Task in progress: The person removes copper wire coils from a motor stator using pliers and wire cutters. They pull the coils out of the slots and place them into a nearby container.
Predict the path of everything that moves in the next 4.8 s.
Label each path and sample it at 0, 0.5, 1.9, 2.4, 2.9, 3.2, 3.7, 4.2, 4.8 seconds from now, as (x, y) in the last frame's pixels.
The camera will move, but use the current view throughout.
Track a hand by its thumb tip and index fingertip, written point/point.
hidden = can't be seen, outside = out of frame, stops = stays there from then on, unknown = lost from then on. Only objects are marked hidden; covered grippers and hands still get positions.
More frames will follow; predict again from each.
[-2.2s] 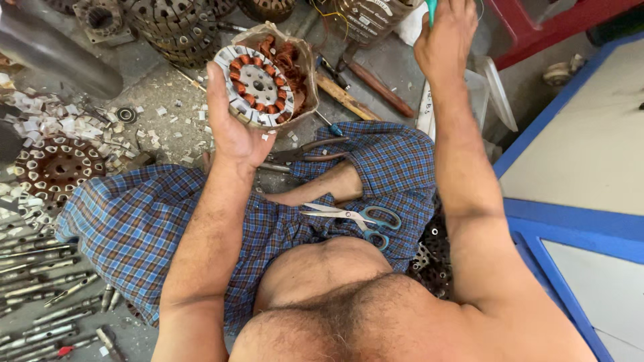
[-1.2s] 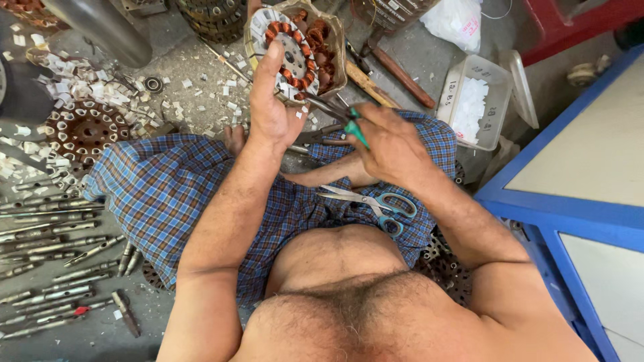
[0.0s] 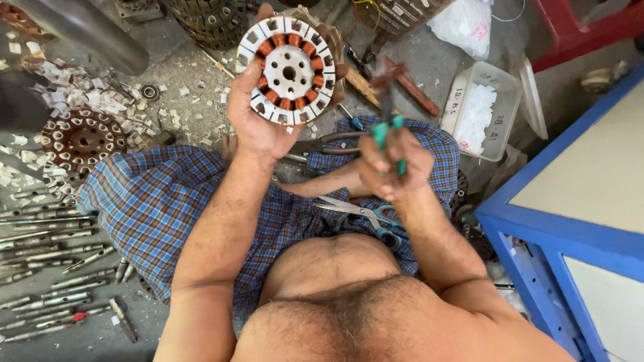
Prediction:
round motor stator with copper coils: (287, 71) (248, 55) (208, 85) (213, 79) (218, 73) (218, 76) (237, 87) (256, 96) (241, 86)
green-handled needle-nose pliers: (388, 126) (474, 6) (344, 139) (353, 130) (346, 116) stops
large rusty metal wire cutters: (328, 145) (328, 145) (328, 145) (328, 145) (316, 147) (298, 147) (262, 165) (294, 159) (283, 135)
left hand: (253, 76)/(276, 23) (239, 53)/(235, 11) (156, 69)/(191, 48) unknown
right hand: (407, 143)/(393, 158) (460, 30)/(476, 8) (351, 134)/(364, 121) (356, 146)/(361, 127) (342, 157)/(347, 143) (331, 165)/(319, 165) (322, 163)/(286, 141) (334, 174)/(311, 162) (298, 154)/(310, 153)

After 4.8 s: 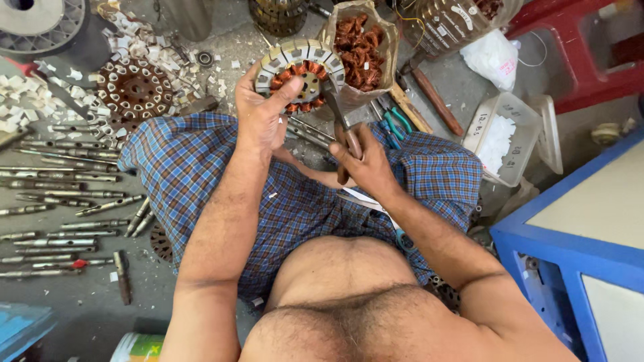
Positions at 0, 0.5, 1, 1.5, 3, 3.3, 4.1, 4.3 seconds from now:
round motor stator with copper coils: (301, 76) (321, 91) (334, 108) (331, 96) (342, 122) (350, 101) (338, 110) (343, 112)
large rusty metal wire cutters: (341, 126) (367, 147) (402, 156) (379, 146) (389, 166) (392, 156) (386, 164) (403, 164)
left hand: (296, 86)/(287, 60) (319, 103)/(311, 76) (338, 121)/(332, 95) (335, 109)/(327, 83) (347, 134)/(349, 108) (325, 117)/(334, 88) (313, 99)/(326, 90) (321, 106)/(331, 94)
right hand: (333, 151)/(343, 153) (378, 183)/(341, 161) (409, 180)/(372, 162) (363, 174)/(365, 177) (389, 186)/(370, 181) (383, 186)/(365, 194) (387, 191)/(350, 175) (405, 184)/(361, 173)

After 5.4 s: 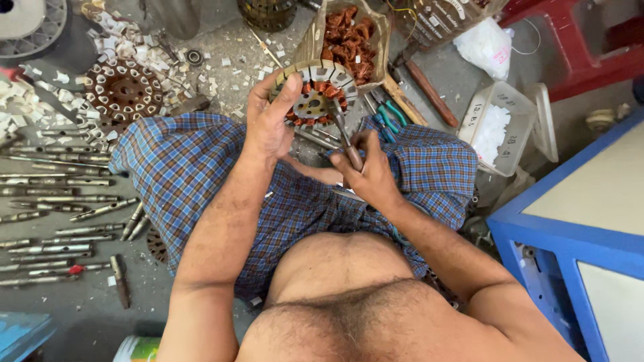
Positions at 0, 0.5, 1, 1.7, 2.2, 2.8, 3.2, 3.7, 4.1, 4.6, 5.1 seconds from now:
round motor stator with copper coils: (315, 93) (325, 106) (331, 114) (326, 114) (319, 110) (329, 122) (333, 128) (330, 127) (317, 102) (323, 106) (330, 118)
large rusty metal wire cutters: (344, 136) (355, 157) (376, 159) (352, 151) (350, 184) (363, 165) (371, 169) (365, 173) (348, 154) (353, 164) (376, 163)
left hand: (290, 84)/(300, 75) (318, 100)/(322, 87) (337, 118)/(337, 100) (329, 112)/(330, 102) (303, 88)/(310, 90) (336, 112)/(333, 112) (345, 123)/(338, 121) (342, 128)/(335, 117) (297, 95)/(310, 83) (298, 92)/(307, 85) (326, 116)/(328, 103)
right hand: (334, 160)/(349, 155) (371, 192)/(345, 171) (402, 177)/(366, 172) (343, 186)/(349, 192) (348, 198)/(349, 206) (386, 182)/(355, 170) (392, 178)/(360, 173) (375, 183)/(355, 192) (336, 174)/(342, 177) (370, 188)/(338, 174) (396, 175)/(364, 167)

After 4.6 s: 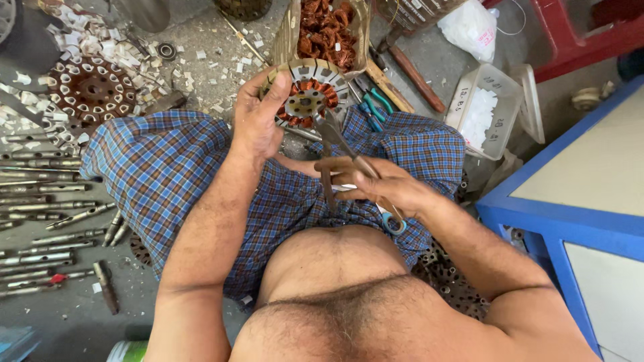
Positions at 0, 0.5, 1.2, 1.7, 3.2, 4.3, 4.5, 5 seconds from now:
round motor stator with copper coils: (307, 95) (314, 106) (307, 93) (300, 92) (319, 96) (323, 113) (320, 113) (321, 107)
large rusty metal wire cutters: (341, 153) (365, 151) (341, 130) (335, 147) (344, 143) (369, 153) (367, 157) (345, 136)
left hand: (279, 80)/(289, 73) (310, 105)/(312, 90) (295, 83)/(302, 75) (280, 76)/(289, 70) (290, 91)/(301, 80) (318, 112)/(318, 97) (320, 112)/(317, 97) (304, 90)/(307, 81)
right hand: (359, 177)/(327, 164) (384, 163)/(352, 156) (329, 161)/(342, 165) (342, 166)/(323, 170) (335, 165)/(347, 175) (390, 163)/(357, 166) (375, 172)/(360, 167) (331, 162)/(341, 167)

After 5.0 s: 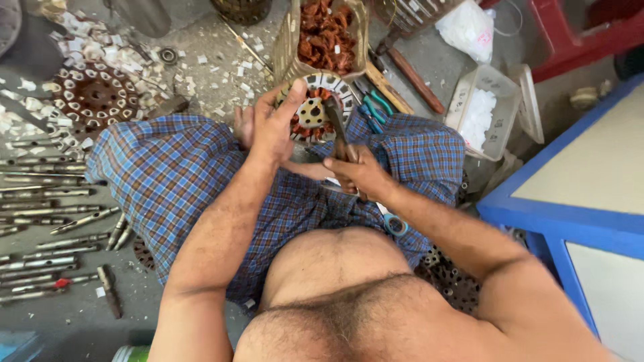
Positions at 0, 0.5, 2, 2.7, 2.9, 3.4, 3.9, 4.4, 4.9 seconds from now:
round motor stator with copper coils: (316, 108) (312, 103) (305, 98) (309, 104) (310, 108) (312, 114) (295, 103) (304, 108) (306, 114)
large rusty metal wire cutters: (340, 136) (339, 152) (337, 142) (347, 149) (358, 148) (360, 158) (310, 167) (328, 155) (350, 153)
left hand: (298, 91)/(302, 83) (289, 85)/(288, 76) (279, 86)/(295, 79) (289, 92)/(300, 82) (304, 104)/(306, 92) (310, 111)/(305, 100) (261, 85)/(280, 87) (287, 85)/(292, 82) (314, 106)/(310, 96)
right hand: (327, 162)/(337, 167) (354, 167)/(329, 169) (325, 164)/(332, 169) (363, 160)/(330, 158) (376, 159)/(344, 162) (368, 168)/(353, 178) (304, 190)/(321, 167) (347, 180)/(323, 164) (376, 157)/(340, 156)

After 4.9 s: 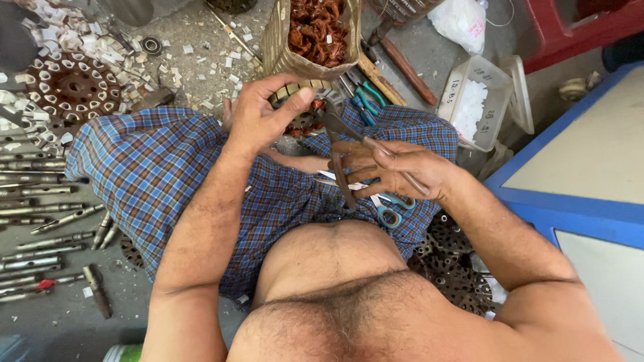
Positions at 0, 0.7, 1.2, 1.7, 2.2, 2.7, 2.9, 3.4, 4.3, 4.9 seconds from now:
round motor stator with copper coils: (305, 105) (306, 112) (285, 89) (273, 67) (245, 65) (251, 64) (263, 69) (288, 78) (275, 62) (290, 62)
green-handled needle-nose pliers: (366, 95) (366, 95) (366, 95) (366, 95) (354, 87) (371, 77) (389, 78) (326, 98) (339, 120) (328, 120)
large rusty metal wire cutters: (350, 146) (344, 151) (313, 118) (336, 170) (333, 166) stops
left hand: (313, 97)/(309, 86) (314, 106)/(306, 98) (262, 65)/(270, 66) (231, 50)/(249, 44) (178, 39)/(236, 31) (194, 34)/(227, 27) (213, 44)/(227, 35) (243, 58)/(268, 47) (267, 66)/(250, 38) (289, 71)/(270, 49)
right hand: (376, 150)/(339, 148) (354, 170)/(349, 180) (311, 142)/(335, 127) (341, 193)/(338, 170) (355, 102)/(364, 97) (370, 83)/(367, 84) (385, 83)/(372, 87) (301, 109)/(319, 91) (335, 132)/(348, 140) (318, 130)/(331, 147)

